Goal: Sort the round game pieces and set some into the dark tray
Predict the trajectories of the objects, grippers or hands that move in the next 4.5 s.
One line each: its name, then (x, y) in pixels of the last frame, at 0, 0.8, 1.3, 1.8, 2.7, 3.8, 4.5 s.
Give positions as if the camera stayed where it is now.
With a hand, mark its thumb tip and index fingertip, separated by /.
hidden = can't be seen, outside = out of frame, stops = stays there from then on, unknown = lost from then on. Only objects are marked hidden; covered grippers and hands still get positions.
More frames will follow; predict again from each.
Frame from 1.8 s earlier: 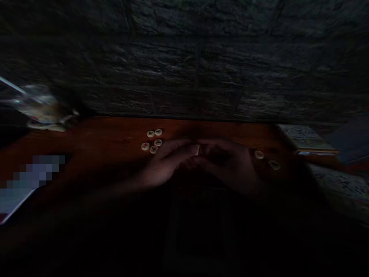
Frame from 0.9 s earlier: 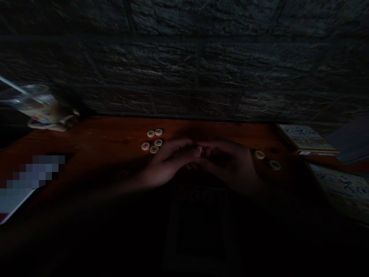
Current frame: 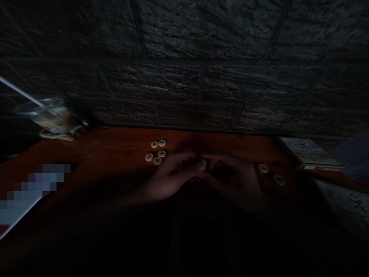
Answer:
left hand: (207, 165)/(207, 169) (206, 166)/(207, 169) (208, 166)/(206, 166) (206, 166)/(204, 160) (206, 174)/(209, 161) (204, 161)/(202, 159) (200, 156)/(200, 159)
right hand: (201, 174)/(199, 159) (203, 173)/(199, 159) (203, 173)/(199, 160) (205, 164)/(200, 158) (199, 168)/(204, 165) (198, 173)/(201, 160) (200, 170)/(202, 159)

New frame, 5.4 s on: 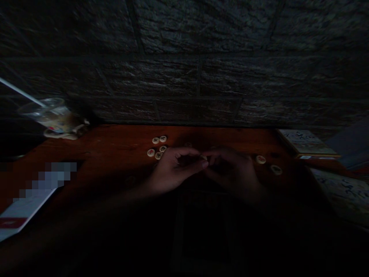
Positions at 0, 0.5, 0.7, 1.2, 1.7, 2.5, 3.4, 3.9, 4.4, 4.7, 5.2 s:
round cream game piece stack with dark character: (208, 160) (203, 159) (202, 159) (204, 160) (227, 167) hidden hidden hidden (223, 201) (223, 201) hidden
left hand: (209, 164)/(208, 162) (204, 156)/(206, 148) (203, 156)/(202, 148) (200, 156)/(204, 149) (199, 173)/(206, 171) (205, 205)/(226, 186) (207, 207)/(224, 189) (185, 173)/(197, 164) (166, 149)/(173, 147) (167, 150)/(173, 150) (158, 140)/(161, 139)
right hand: (204, 167)/(202, 160) (203, 165)/(201, 157) (202, 166)/(201, 159) (204, 168)/(201, 162) (234, 179)/(227, 173) (240, 211)/(213, 200) (240, 207)/(215, 203) (241, 178)/(238, 184) (219, 151)/(214, 153) (210, 141)/(205, 146) (215, 144)/(207, 151)

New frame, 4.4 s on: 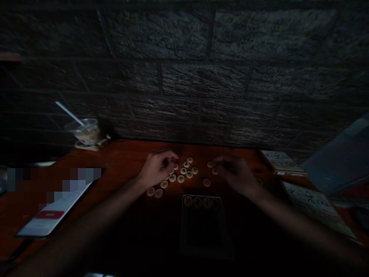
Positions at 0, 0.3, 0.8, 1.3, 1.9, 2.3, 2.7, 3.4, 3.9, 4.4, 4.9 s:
round cream game piece with black character: (258, 182) (258, 182) (258, 182) (258, 182) (258, 182) (258, 182) (258, 182) (228, 171) (205, 163) (206, 167) (206, 170)
round cream game piece with black character: hidden hidden hidden (164, 154) (163, 156) (167, 156) (167, 154) hidden hidden (204, 168) (204, 171)
left hand: (173, 162)/(178, 160) (174, 162)/(179, 163) (167, 154)/(168, 154) (163, 153)/(165, 149) (164, 156)/(166, 153) (168, 158)/(168, 158) (167, 155)/(168, 156) (167, 157)/(173, 156) (196, 159)/(198, 157) (204, 168)/(206, 162) (207, 172)/(206, 168)
right hand: (213, 165)/(210, 166) (207, 157)/(203, 161) (210, 160)/(204, 165) (211, 160)/(205, 165) (210, 159)/(204, 164) (206, 166)/(203, 176) (214, 157)/(211, 167) (251, 184)/(252, 190) (203, 165)/(202, 159) (205, 168)/(203, 163) (204, 169)/(204, 168)

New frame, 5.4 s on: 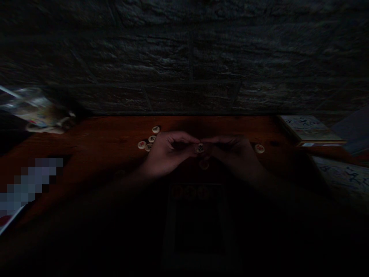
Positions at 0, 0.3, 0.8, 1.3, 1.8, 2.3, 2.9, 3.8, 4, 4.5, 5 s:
left hand: (203, 148)/(202, 145) (204, 154)/(204, 149) (204, 152)/(205, 143) (202, 153)/(206, 144) (204, 151)/(203, 142) (204, 147)/(204, 141) (204, 150)/(203, 141) (204, 159)/(207, 147) (204, 152)/(204, 143) (201, 145)/(202, 141) (202, 146)/(201, 140)
right hand: (199, 148)/(198, 144) (198, 150)/(200, 150) (199, 147)/(198, 148) (198, 150)/(199, 149) (198, 150)/(196, 149) (197, 153)/(199, 148) (199, 146)/(196, 148) (196, 152)/(200, 151) (197, 151)/(197, 148) (197, 154)/(200, 147) (199, 151)/(197, 141)

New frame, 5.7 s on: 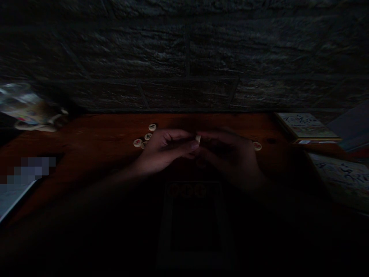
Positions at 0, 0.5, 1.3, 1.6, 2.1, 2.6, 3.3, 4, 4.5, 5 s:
left hand: (200, 145)/(201, 141) (201, 148)/(202, 145) (200, 146)/(201, 150) (199, 148)/(200, 150) (200, 145)/(199, 152) stops
right hand: (197, 151)/(196, 134) (196, 151)/(195, 135) (195, 154)/(194, 139) (195, 154)/(195, 138) (194, 156)/(194, 138) (194, 154)/(194, 139) (194, 156)/(195, 141) (193, 156)/(194, 141) (193, 157)/(194, 143) (193, 157)/(194, 146)

